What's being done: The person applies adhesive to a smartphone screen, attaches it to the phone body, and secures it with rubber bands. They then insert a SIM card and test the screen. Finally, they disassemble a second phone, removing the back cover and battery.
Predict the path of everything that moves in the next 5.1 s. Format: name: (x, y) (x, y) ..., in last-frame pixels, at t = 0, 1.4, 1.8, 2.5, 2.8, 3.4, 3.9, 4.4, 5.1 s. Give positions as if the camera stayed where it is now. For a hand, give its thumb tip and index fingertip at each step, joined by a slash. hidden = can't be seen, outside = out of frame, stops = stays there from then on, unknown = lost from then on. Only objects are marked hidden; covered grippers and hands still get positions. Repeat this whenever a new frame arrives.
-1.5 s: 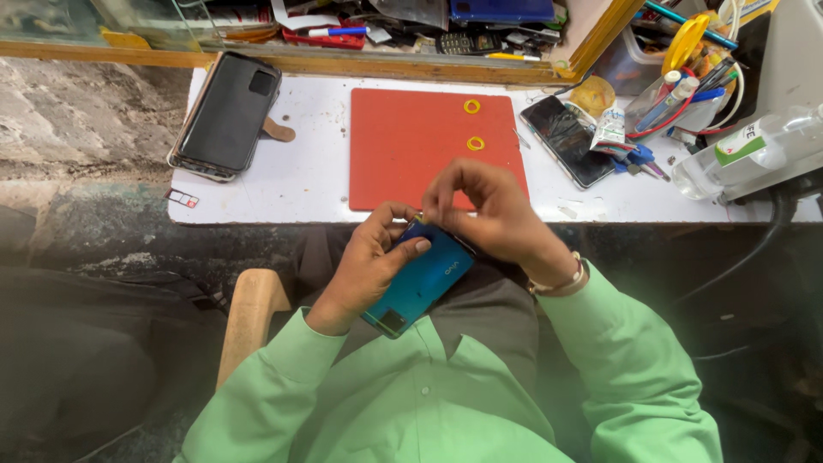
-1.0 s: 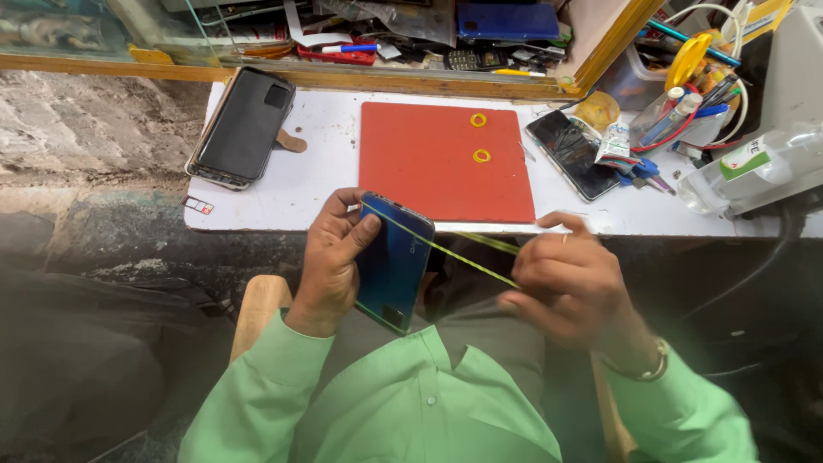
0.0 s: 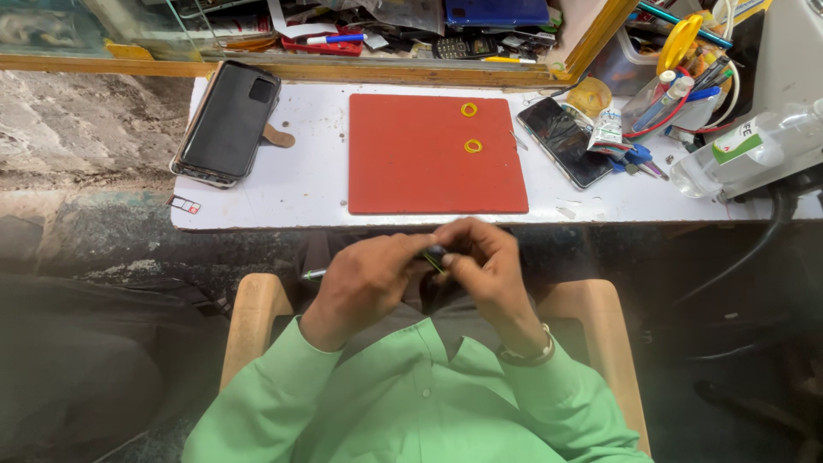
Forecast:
blue smartphone: (433, 261) (382, 242) (402, 232) (372, 216) (379, 220) (382, 222) (383, 222) (396, 232) (424, 273)
yellow rubber band: (433, 262) (370, 177) (404, 172) (364, 153) (377, 157) (380, 157) (380, 159) (399, 167) (451, 219)
yellow rubber band: (472, 145) (472, 145) (472, 145) (475, 138) (466, 148) (465, 154) (472, 154) (495, 174) (486, 200)
left hand: (420, 265)/(428, 234) (345, 201)/(387, 188) (377, 214)/(388, 205) (342, 199)/(357, 191) (352, 199)/(368, 193) (353, 200)/(370, 190) (353, 200)/(370, 190) (373, 208)/(387, 193) (407, 244)/(427, 244)
right hand: (447, 255)/(442, 239) (411, 294)/(400, 263) (416, 281)/(417, 255) (479, 140)/(484, 140) (467, 152)/(468, 145) (467, 157)/(475, 152) (479, 156)/(467, 153) (496, 168)/(478, 138) (432, 224)/(433, 187)

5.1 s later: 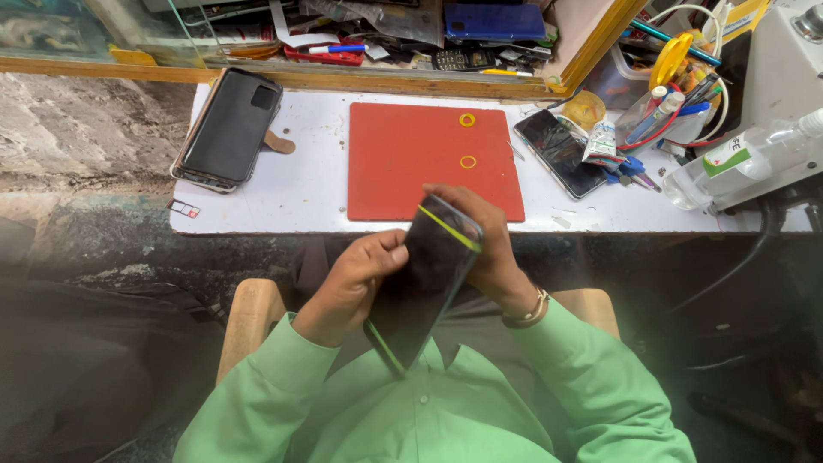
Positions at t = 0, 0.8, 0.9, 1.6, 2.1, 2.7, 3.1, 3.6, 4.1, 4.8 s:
blue smartphone: (422, 280) (399, 244) (423, 253) (434, 235) (400, 233) (411, 234) (413, 229) (395, 228) (380, 218) (384, 223)
yellow rubber band: (449, 228) (402, 194) (430, 227) (452, 218) (410, 184) (414, 183) (414, 174) (393, 171) (364, 161) (375, 191)
yellow rubber band: (484, 209) (463, 267) (460, 270) (427, 242) (398, 222) (410, 226) (412, 225) (394, 227) (382, 214) (382, 229)
left hand: (405, 251)/(425, 251) (368, 225)/(378, 209) (386, 244)/(387, 222) (411, 249)/(411, 215) (378, 222)/(375, 196) (376, 222)/(384, 213) (376, 226)/(386, 242) (358, 222)/(374, 220) (345, 219)/(365, 210) (357, 191)/(355, 177)
right hand: (430, 232)/(432, 196) (571, 305)/(557, 298) (532, 306)/(539, 228) (456, 246)/(488, 209) (440, 229)/(424, 235) (449, 216)/(426, 220) (451, 202)/(429, 203) (431, 221)/(417, 238) (417, 231)/(409, 229) (418, 256)/(410, 234)

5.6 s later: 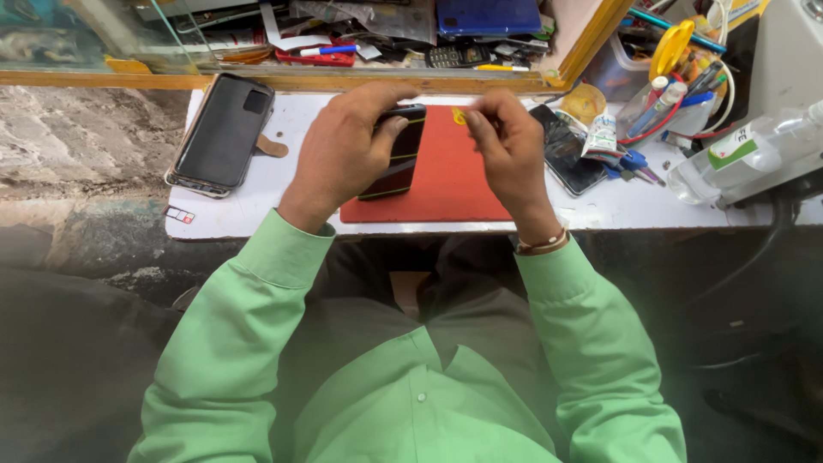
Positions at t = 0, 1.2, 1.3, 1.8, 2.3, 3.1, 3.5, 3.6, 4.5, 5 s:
blue smartphone: (396, 154) (339, 140) (338, 139) (406, 137) (411, 138) stops
yellow rubber band: (411, 121) (317, 95) (314, 94) hidden hidden hidden hidden hidden hidden hidden
yellow rubber band: (403, 158) (338, 143) (336, 142) (371, 146) (411, 152) stops
yellow rubber band: (459, 117) (348, 139) (346, 136) (383, 138) hidden hidden hidden hidden hidden hidden
yellow rubber band: (458, 119) (458, 119) (458, 119) (459, 118) (460, 118) (466, 122) (452, 103) (452, 103) (481, 114) (473, 123)
small bunch of yellow rubber bands: (460, 118) (460, 118) (460, 118) (460, 118) (460, 118) (466, 122) (452, 103) (452, 103) (481, 114) (466, 123)
left hand: (402, 121)/(414, 89) (307, 97)/(311, 78) (302, 97)/(305, 78) (370, 140)/(329, 79) (416, 107)/(421, 90) stops
right hand: (467, 120)/(466, 123) (403, 198)/(401, 189) (406, 194)/(408, 176) (432, 129)/(431, 105) (458, 122)/(460, 115) (472, 121)/(470, 117) (473, 104)/(471, 104) (467, 104)/(466, 99) (479, 123)/(479, 117) (482, 122)/(479, 120)

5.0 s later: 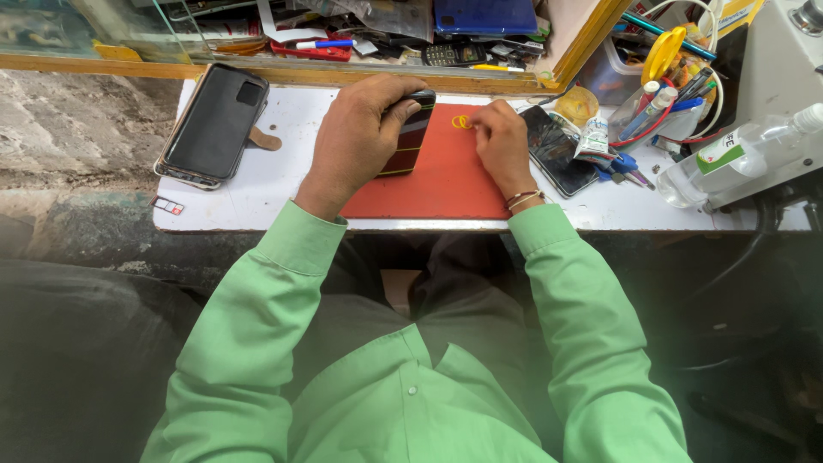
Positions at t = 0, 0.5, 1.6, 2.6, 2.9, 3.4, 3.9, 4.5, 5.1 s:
blue smartphone: (408, 135) (408, 134) (378, 127) (373, 150) (362, 146) (393, 184) (430, 239) (454, 246) (452, 244)
yellow rubber band: (408, 149) (408, 148) (379, 144) (369, 162) (383, 182) (407, 214) (430, 247) (452, 263) (453, 260)
yellow rubber band: hidden hidden (359, 153) hidden hidden hidden (407, 265) (433, 244) hidden
yellow rubber band: (468, 122) (484, 117) (401, 120) (379, 158) (394, 179) (419, 215) (445, 251) (485, 249) (473, 251)
left hand: (414, 100)/(420, 86) (414, 101)/(420, 86) (371, 84)/(377, 68) (358, 125)/(366, 109) (345, 127)/(363, 103) (401, 98)/(391, 118) (476, 163)/(435, 165) (354, 284)/(357, 282) (355, 305)/(347, 304)
right hand: (477, 122)/(474, 120) (484, 113)/(488, 107) (418, 158)/(428, 146) (396, 198)/(397, 133) (359, 196)/(364, 138) (409, 198)/(386, 160) (457, 231)/(408, 228) (498, 238)/(425, 241) (499, 236)/(425, 235)

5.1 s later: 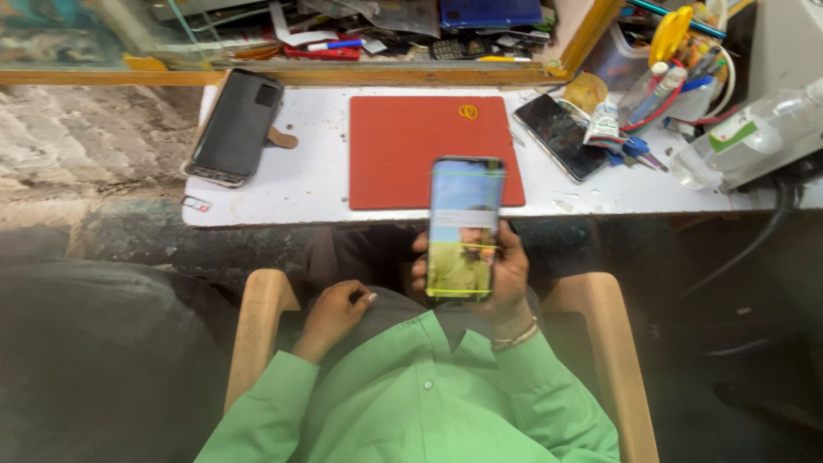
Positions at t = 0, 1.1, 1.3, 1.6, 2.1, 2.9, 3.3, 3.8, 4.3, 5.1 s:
blue smartphone: (464, 229) (457, 231) (450, 228) (436, 224) (431, 224) (129, 302) (225, 325) (448, 254) (456, 262) (425, 288)
yellow rubber band: (467, 174) (455, 173) (451, 172) (435, 167) (428, 168) (64, 232) (279, 213) (434, 199) (437, 208) hidden
yellow rubber band: (465, 244) (458, 246) (451, 244) (437, 238) (432, 239) (149, 322) (249, 340) (450, 265) (458, 271) hidden
yellow rubber band: hidden (426, 233) (429, 229) (416, 225) (413, 225) (89, 325) (290, 284) (437, 254) hidden hidden
yellow rubber band: (484, 229) (479, 229) (473, 226) (457, 223) (453, 223) (163, 280) (329, 262) (467, 248) (455, 256) hidden
SIM tray with SIM card: (197, 203) (197, 203) (197, 203) (197, 203) (197, 203) (197, 203) (197, 203) (197, 203) (196, 208) (179, 227)
left hand: (373, 295)/(366, 295) (381, 301)/(372, 299) (381, 297)/(373, 295) (425, 347)/(413, 306) (397, 267)/(382, 220) (385, 307)/(382, 296) (320, 281)/(325, 274) (191, 188)/(184, 190) (186, 192)/(183, 207) (160, 212)/(162, 221)
right hand: (510, 219)/(437, 221) (499, 219)/(425, 224) (495, 217)/(421, 221) (477, 214)/(410, 219) (471, 212)/(411, 213) (193, 255)/(112, 312) (287, 274)/(219, 318) (484, 236)/(426, 242) (481, 239)/(447, 248) (438, 303)/(437, 281)

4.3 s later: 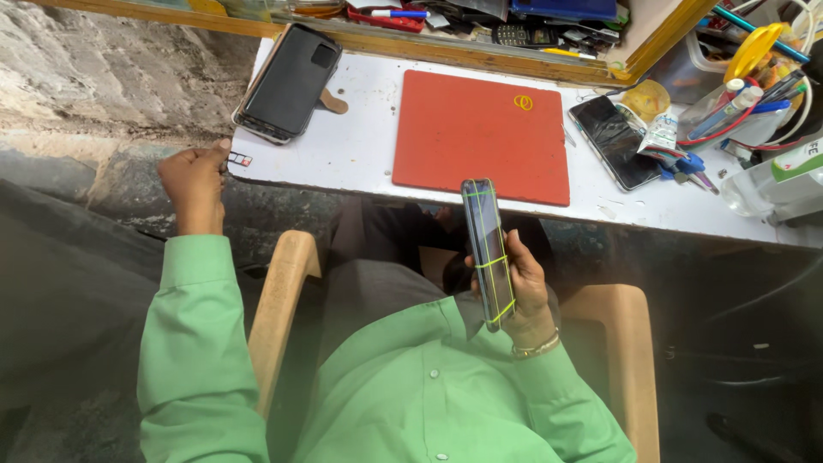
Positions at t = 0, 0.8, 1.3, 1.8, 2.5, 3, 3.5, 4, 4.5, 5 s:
blue smartphone: (489, 253) (453, 274) (450, 308) (544, 231) (517, 266) (512, 249) (494, 271) (489, 286) (509, 271) (525, 266)
SIM tray with SIM card: (239, 159) (222, 176) (331, 235) (406, 145) (413, 147) (422, 146) (422, 146) (422, 146) (422, 146) (413, 148)
left hand: (227, 142)/(222, 157) (201, 158)/(202, 169) (315, 206)/(311, 218) (399, 119)/(392, 139) (408, 128)/(396, 139) (489, 288)/(502, 223) (484, 269)/(514, 232) (495, 243)/(506, 241) (410, 161)/(414, 122) (401, 152)/(404, 135)
right hand: (518, 234)/(482, 238) (464, 291)/(466, 269) (460, 299)/(447, 284) (562, 207)/(541, 203) (528, 255)/(514, 242) (513, 253)/(506, 225) (490, 270)/(472, 232) (499, 272)/(465, 240) (524, 261)/(503, 260) (540, 256)/(519, 254)

